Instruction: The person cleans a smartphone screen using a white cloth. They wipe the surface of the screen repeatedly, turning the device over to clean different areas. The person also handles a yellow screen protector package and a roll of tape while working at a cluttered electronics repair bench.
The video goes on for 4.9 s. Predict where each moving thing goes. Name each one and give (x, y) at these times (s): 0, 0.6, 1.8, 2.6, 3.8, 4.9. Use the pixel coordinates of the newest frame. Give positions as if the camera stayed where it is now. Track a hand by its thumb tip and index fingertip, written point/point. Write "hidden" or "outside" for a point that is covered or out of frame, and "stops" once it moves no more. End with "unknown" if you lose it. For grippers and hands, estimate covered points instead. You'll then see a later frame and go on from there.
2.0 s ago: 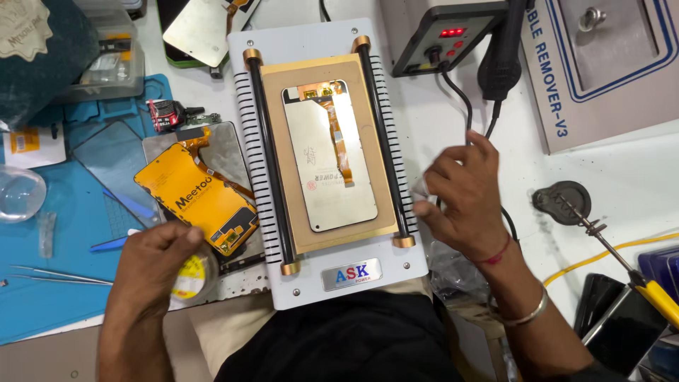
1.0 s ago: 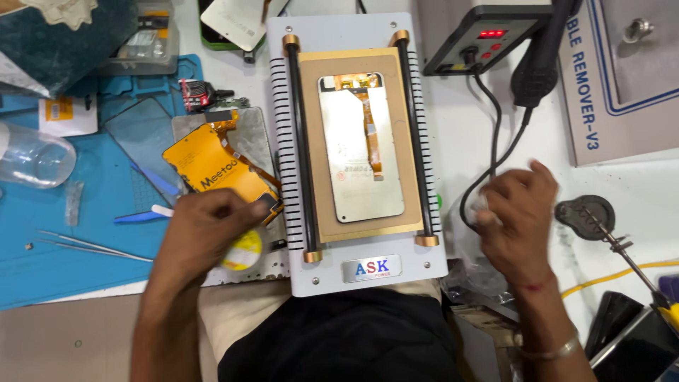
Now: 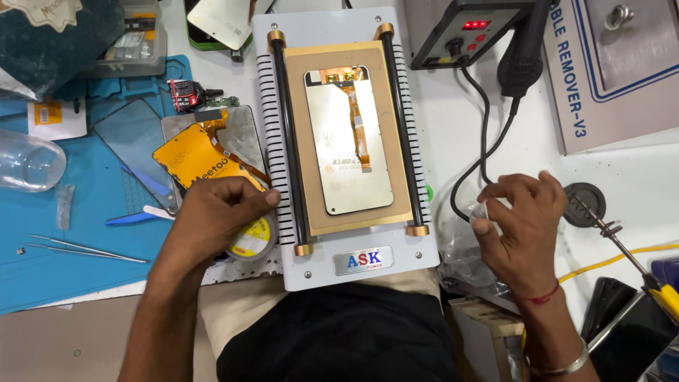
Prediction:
small round spool with yellow label: (250, 235) (198, 250) (244, 240) (243, 240) (251, 249) (200, 270)
small white cloth: (480, 213) (436, 195) (475, 225) (469, 205) (477, 210) (435, 188)
left hand: (274, 196)/(258, 218) (217, 211)/(206, 230) (266, 200)/(253, 221) (267, 200)/(247, 225) (276, 210)/(255, 234) (217, 228)/(211, 246)
right hand: (471, 215)/(483, 217) (426, 205)/(448, 205) (478, 226)/(482, 236) (471, 205)/(474, 213) (481, 211)/(485, 222) (436, 193)/(447, 200)

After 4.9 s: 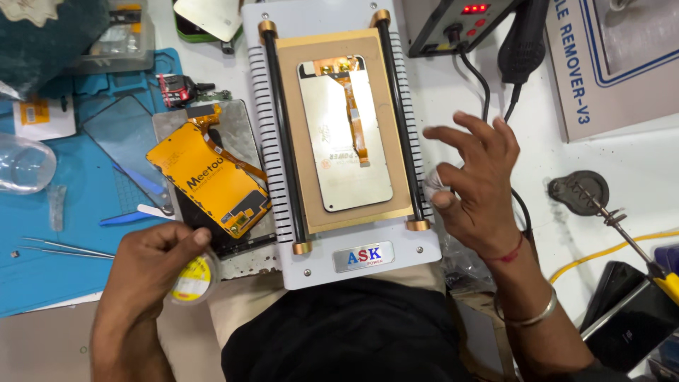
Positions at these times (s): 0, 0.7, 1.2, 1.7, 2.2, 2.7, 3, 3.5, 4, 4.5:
small round spool with yellow label: (192, 277) (232, 255) (206, 253) (223, 252) (217, 245) (196, 245) (205, 240) (226, 234) (233, 236) (214, 230)
small white cloth: (433, 184) (474, 206) (447, 201) (466, 212) (460, 222) (443, 216) (451, 221) (476, 223) (481, 241) (454, 260)
left hand: (208, 233)/(203, 251) (254, 211)/(238, 236) (224, 209)/(213, 234) (247, 208)/(230, 233) (239, 201)/(223, 226) (216, 202)/(208, 223) (222, 197)/(213, 220) (249, 189)/(236, 214) (256, 193)/(239, 219) (240, 184)/(228, 207)
right hand: (434, 190)/(446, 195) (478, 211)/(478, 221) (447, 210)/(455, 212) (472, 222)/(468, 225) (465, 227)/(467, 231) (445, 237)/(438, 222) (451, 235)/(452, 227) (481, 232)/(481, 235) (488, 246)/(489, 253) (457, 269)/(458, 262)

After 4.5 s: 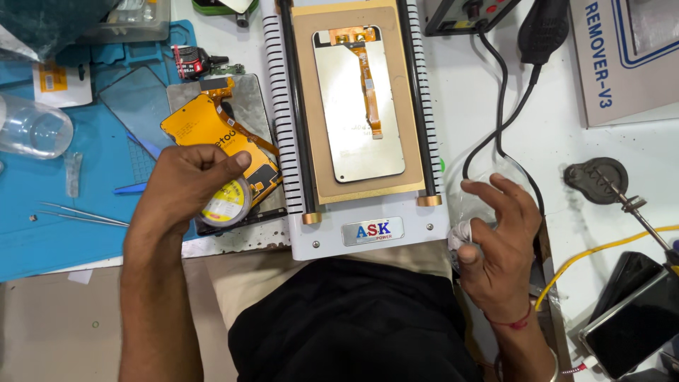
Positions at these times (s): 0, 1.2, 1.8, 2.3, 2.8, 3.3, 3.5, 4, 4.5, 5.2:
small round spool with yellow label: (225, 202) (234, 201) (188, 203) (208, 92) (222, 82) (206, 104) (200, 116) (201, 125) (192, 134) (201, 126)
small white cloth: (459, 237) (452, 254) (514, 182) (501, 15) (471, 26) (462, 35) (464, 43) (485, 47) (496, 57) (491, 63)
left hand: (251, 157)/(239, 180) (259, 162)/(240, 185) (204, 155)/(196, 170) (234, 43)/(214, 62) (251, 56)/(229, 67) (237, 88)/(218, 87) (228, 100)/(213, 100) (232, 115)/(210, 113) (241, 129)/(221, 122) (238, 129)/(217, 121)
right hand: (462, 241)/(464, 241) (456, 255)/(459, 265) (511, 176)/(515, 192) (482, 17)/(484, 42) (469, 10)/(470, 56) (459, 20)/(467, 65) (463, 30)/(469, 74) (472, 48)/(481, 67) (482, 59)/(491, 79) (473, 64)/(477, 84)

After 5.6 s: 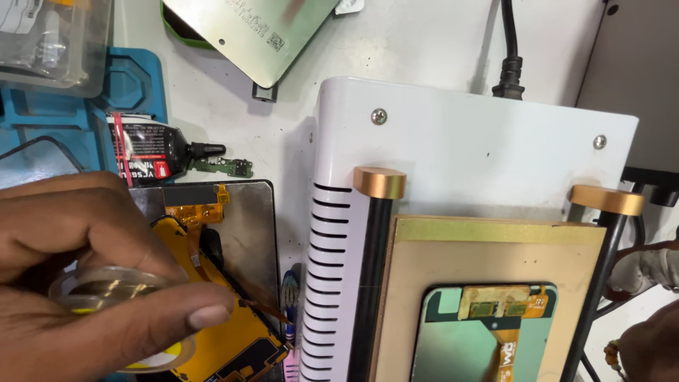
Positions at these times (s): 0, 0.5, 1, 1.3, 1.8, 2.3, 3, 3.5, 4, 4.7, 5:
small round spool with yellow label: (122, 318) (130, 306) (176, 311) (162, 311) (191, 301) (205, 281) (188, 301) (231, 290) (166, 310) (145, 318) (250, 294)
small white cloth: (643, 273) (640, 275) (634, 279) (622, 279) (625, 293) (658, 312) (647, 312) (653, 328) (624, 317) (589, 302) (607, 337)
left hand: (202, 314)/(160, 287) (205, 287)/(164, 272) (229, 291)/(186, 278) (226, 265)/(179, 261) (262, 249)/(226, 258) (260, 235)/(226, 252) (245, 241)/(204, 265) (289, 243)/(244, 265) (212, 251)/(182, 276) (190, 257)/(163, 282) (311, 249)/(263, 266)
right hand: (626, 265)/(598, 274) (635, 276)/(593, 275) (647, 281)/(588, 273) (644, 291)/(582, 274) (668, 317)/(596, 292) outside/(618, 300) outside/(609, 297) outside/(625, 314) (664, 354)/(603, 306) (608, 334)/(582, 300) (648, 362)/(580, 324)

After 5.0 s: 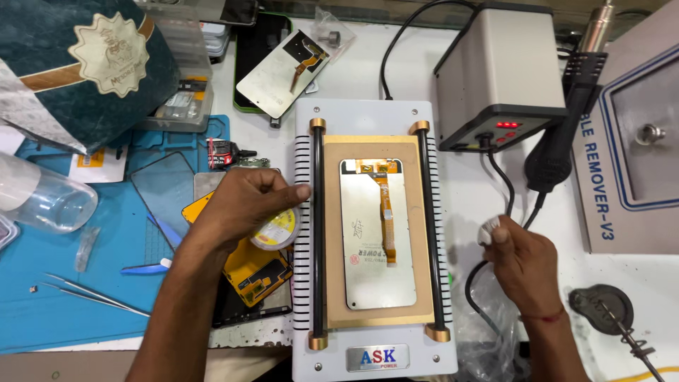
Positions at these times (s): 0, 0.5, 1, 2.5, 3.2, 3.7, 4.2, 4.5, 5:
small round spool with yellow label: (274, 227) (237, 245) (234, 253) (230, 270) (236, 264) (267, 255) (227, 287) (267, 257) (230, 277)
small white cloth: (489, 230) (470, 213) (460, 206) (464, 219) (469, 230) (490, 256) (456, 227) (492, 257) (461, 240)
left hand: (305, 194)/(281, 211) (265, 206)/(242, 229) (264, 216)/(245, 235) (261, 232)/(237, 256) (268, 230)/(248, 249) (299, 222)/(272, 241) (258, 246)/(239, 271) (296, 220)/(271, 242) (258, 237)/(240, 259)
right hand: (497, 221)/(486, 241) (471, 209)/(474, 223) (464, 205)/(466, 223) (470, 216)/(469, 230) (475, 221)/(471, 236) (500, 246)/(492, 261) (459, 222)/(463, 229) (497, 243)/(490, 246) (461, 242)/(464, 249)

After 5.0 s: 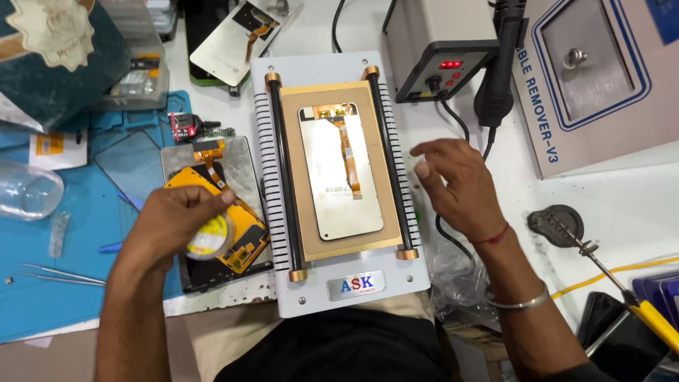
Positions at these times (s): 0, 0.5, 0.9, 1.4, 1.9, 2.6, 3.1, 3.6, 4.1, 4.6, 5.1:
small round spool with yellow label: (209, 236) (236, 223) (230, 218) (203, 255) (249, 218) (250, 224) (223, 238) (212, 254) (243, 237) (230, 237) (212, 263)
small white cloth: (420, 169) (441, 181) (442, 176) (416, 160) (456, 180) (455, 189) (436, 183) (424, 169) (444, 177) (438, 185) (419, 178)
left hand: (233, 195)/(218, 219) (262, 189)/(242, 209) (254, 182)/(238, 201) (223, 212)/(209, 236) (277, 186)/(252, 206) (274, 189)/(250, 212) (241, 198)/(222, 223) (234, 210)/(219, 236) (265, 199)/(241, 225) (249, 195)/(229, 224) (233, 218)/(215, 246)
right hand: (419, 167)/(426, 180) (440, 171)/(441, 185) (440, 166)/(442, 182) (413, 158)/(421, 173) (457, 176)/(455, 193) (454, 185)/(457, 203) (432, 179)/(441, 195) (423, 166)/(434, 180) (443, 173)/(444, 190) (435, 180)/(447, 209) (417, 167)/(429, 189)

